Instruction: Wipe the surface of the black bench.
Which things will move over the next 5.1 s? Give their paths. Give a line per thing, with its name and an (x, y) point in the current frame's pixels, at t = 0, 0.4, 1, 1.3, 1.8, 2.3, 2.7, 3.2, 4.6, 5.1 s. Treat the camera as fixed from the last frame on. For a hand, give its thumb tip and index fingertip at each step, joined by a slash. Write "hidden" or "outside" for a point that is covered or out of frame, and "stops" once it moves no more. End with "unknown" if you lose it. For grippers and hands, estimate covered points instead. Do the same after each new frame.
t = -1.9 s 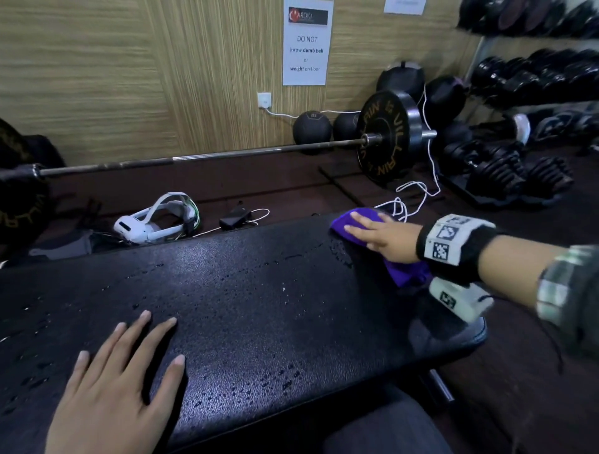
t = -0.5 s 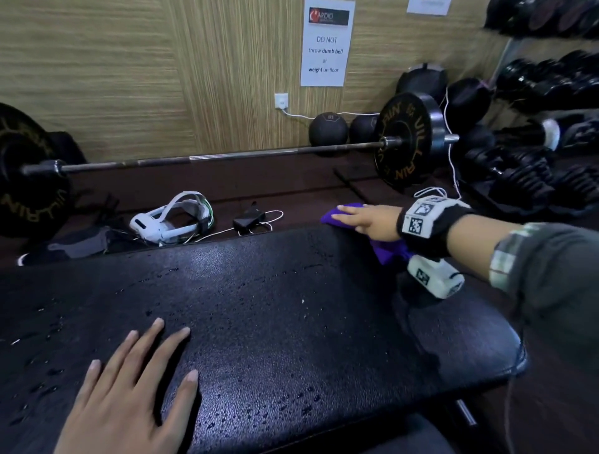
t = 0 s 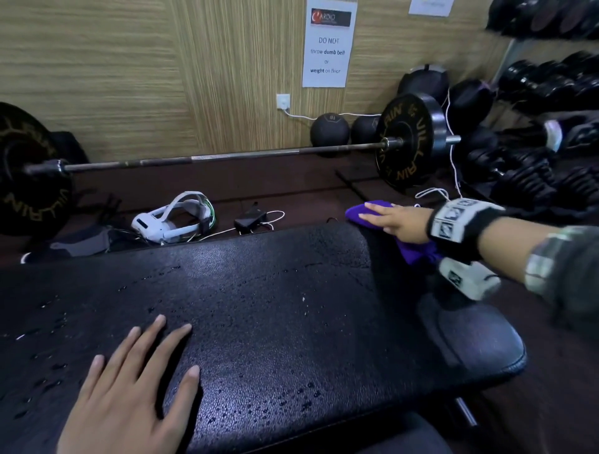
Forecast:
purple cloth: (391, 230) (384, 266) (403, 235) (407, 235) (443, 256) (497, 320) (479, 302) (511, 349) (451, 313) (404, 363)
right hand: (387, 227)/(363, 207) (389, 269)/(352, 250) (377, 222)/(360, 211) (379, 217)/(362, 209) (417, 232)/(411, 219) (464, 281)/(461, 257) (452, 265)/(452, 245) (505, 299)/(487, 286) (429, 318)/(425, 293) (407, 392)/(380, 353)

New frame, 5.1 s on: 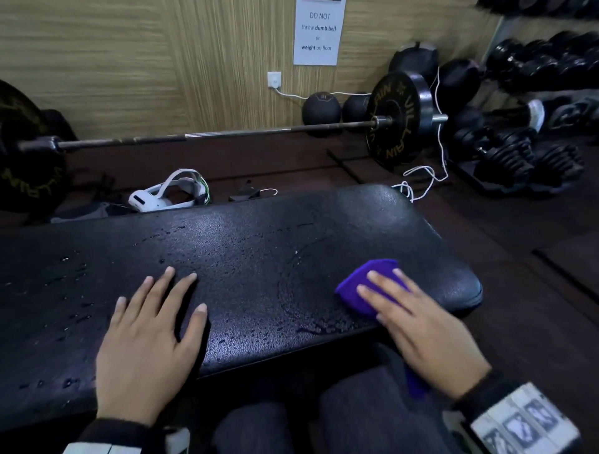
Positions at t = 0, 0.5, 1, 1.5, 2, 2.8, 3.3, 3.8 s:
purple cloth: (378, 295) (321, 317) (317, 273) (395, 276) (307, 232) (321, 263) (293, 249) (335, 216)
left hand: (202, 313)/(194, 280) (202, 313)/(194, 281) (203, 312)/(194, 280) (202, 313)/(194, 280) (200, 310)/(194, 281) (201, 310)/(194, 280) (202, 309)/(193, 280) (154, 309)/(152, 277)
right hand: (380, 316)/(359, 289) (334, 346)/(305, 315) (308, 291)/(299, 274) (380, 286)/(360, 244) (299, 236)/(274, 216) (323, 269)/(283, 259) (296, 255)/(260, 243) (332, 215)/(305, 196)

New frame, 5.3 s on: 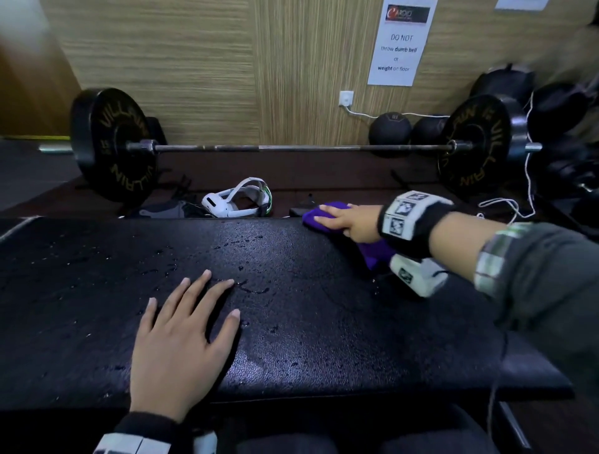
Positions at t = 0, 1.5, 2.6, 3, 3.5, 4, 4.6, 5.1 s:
purple cloth: (349, 233) (377, 352) (303, 376) (428, 378) (440, 380) (327, 380) (327, 251) (310, 241)
left hand: (236, 320)/(230, 288) (226, 318)/(227, 285) (226, 317)/(227, 284) (225, 316)/(227, 282) (226, 318)/(228, 282) (223, 318)/(219, 284) (228, 303)/(209, 288) (232, 310)/(205, 294)
right hand: (347, 231)/(314, 214) (417, 350)/(354, 366) (311, 416)/(268, 413) (434, 401)/(383, 396) (440, 405)/(394, 404) (332, 411)/(296, 408) (350, 278)/(300, 236) (294, 223)/(280, 227)

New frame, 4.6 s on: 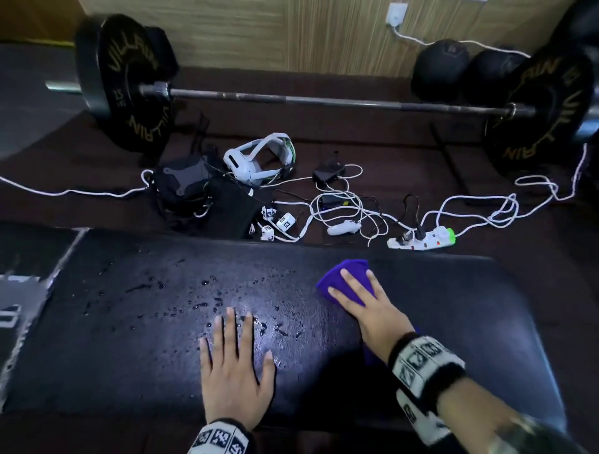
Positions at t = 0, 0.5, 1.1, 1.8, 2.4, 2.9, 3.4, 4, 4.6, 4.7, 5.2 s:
purple cloth: (353, 295) (336, 265) (319, 263) (295, 252) (304, 251) (325, 274) (306, 317) (281, 371) (268, 352) (288, 388) (267, 350)
left hand: (268, 348)/(249, 318) (270, 349)/(245, 319) (272, 349)/(247, 319) (195, 342)/(155, 317) (193, 339)/(155, 314) (193, 339)/(156, 316) (192, 339)/(155, 314) (193, 344)/(155, 315) stops
right hand: (370, 318)/(331, 284) (323, 246)/(309, 241) (308, 245)/(293, 239) (290, 270)/(275, 244) (305, 267)/(280, 252) (333, 294)/(292, 276) (324, 341)/(279, 327) (295, 404)/(254, 400) (274, 385)/(237, 375) (302, 420)/(262, 419) (271, 381)/(237, 371)

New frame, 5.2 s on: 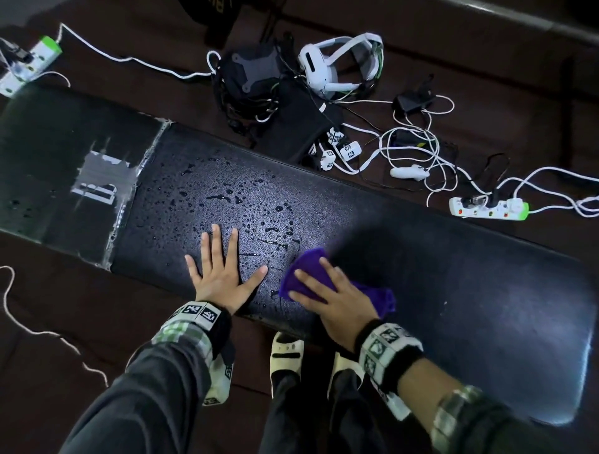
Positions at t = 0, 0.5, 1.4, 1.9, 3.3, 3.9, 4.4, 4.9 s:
purple cloth: (326, 286) (360, 339) (304, 322) (342, 278) (313, 277) (310, 281) (308, 291) (332, 203)
left hand: (267, 267)/(233, 229) (258, 271)/(233, 232) (258, 273)/(232, 232) (211, 261)/(192, 229) (210, 259)/(195, 227) (209, 253)/(198, 227) (203, 235)/(185, 206) (204, 234)/(185, 206)
right hand: (325, 312)/(296, 294) (347, 368)/(349, 359) (289, 347)/(279, 338) (335, 304)/(315, 260) (319, 300)/(286, 272) (318, 301)/(282, 279) (318, 318)/(279, 297) (346, 230)/(302, 196)

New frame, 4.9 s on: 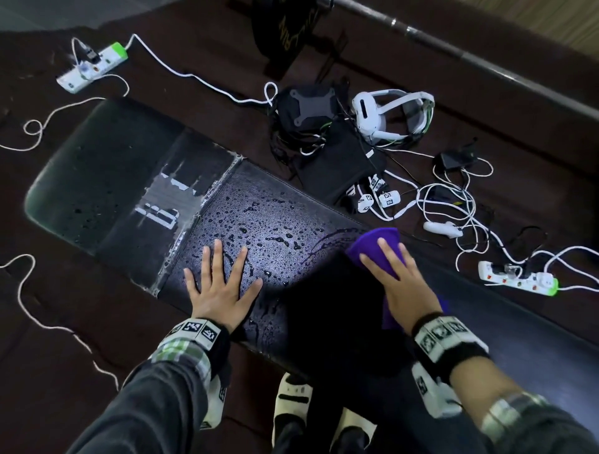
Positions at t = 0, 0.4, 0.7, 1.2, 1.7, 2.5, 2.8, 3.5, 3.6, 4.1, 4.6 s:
purple cloth: (388, 265) (337, 283) (400, 265) (362, 238) (383, 245) (405, 267) (350, 235) (369, 242) (374, 252) (328, 221) (347, 250)
left hand: (262, 279)/(245, 245) (263, 278)/(246, 244) (262, 279)/(245, 245) (263, 277)/(246, 243) (262, 275)/(244, 243) (262, 276)/(242, 244) (262, 278)/(242, 245) (241, 276)/(232, 245) (220, 271)/(202, 238) (213, 270)/(191, 240) (212, 269)/(190, 239)
right hand: (398, 294)/(361, 253) (344, 308)/(309, 284) (411, 288)/(376, 250) (374, 258)/(339, 229) (360, 253)/(361, 231) (397, 235)/(395, 229) (339, 213)/(336, 202) (368, 239)/(363, 221) (374, 246)/(366, 225) (327, 215)/(321, 193) (361, 270)/(317, 242)

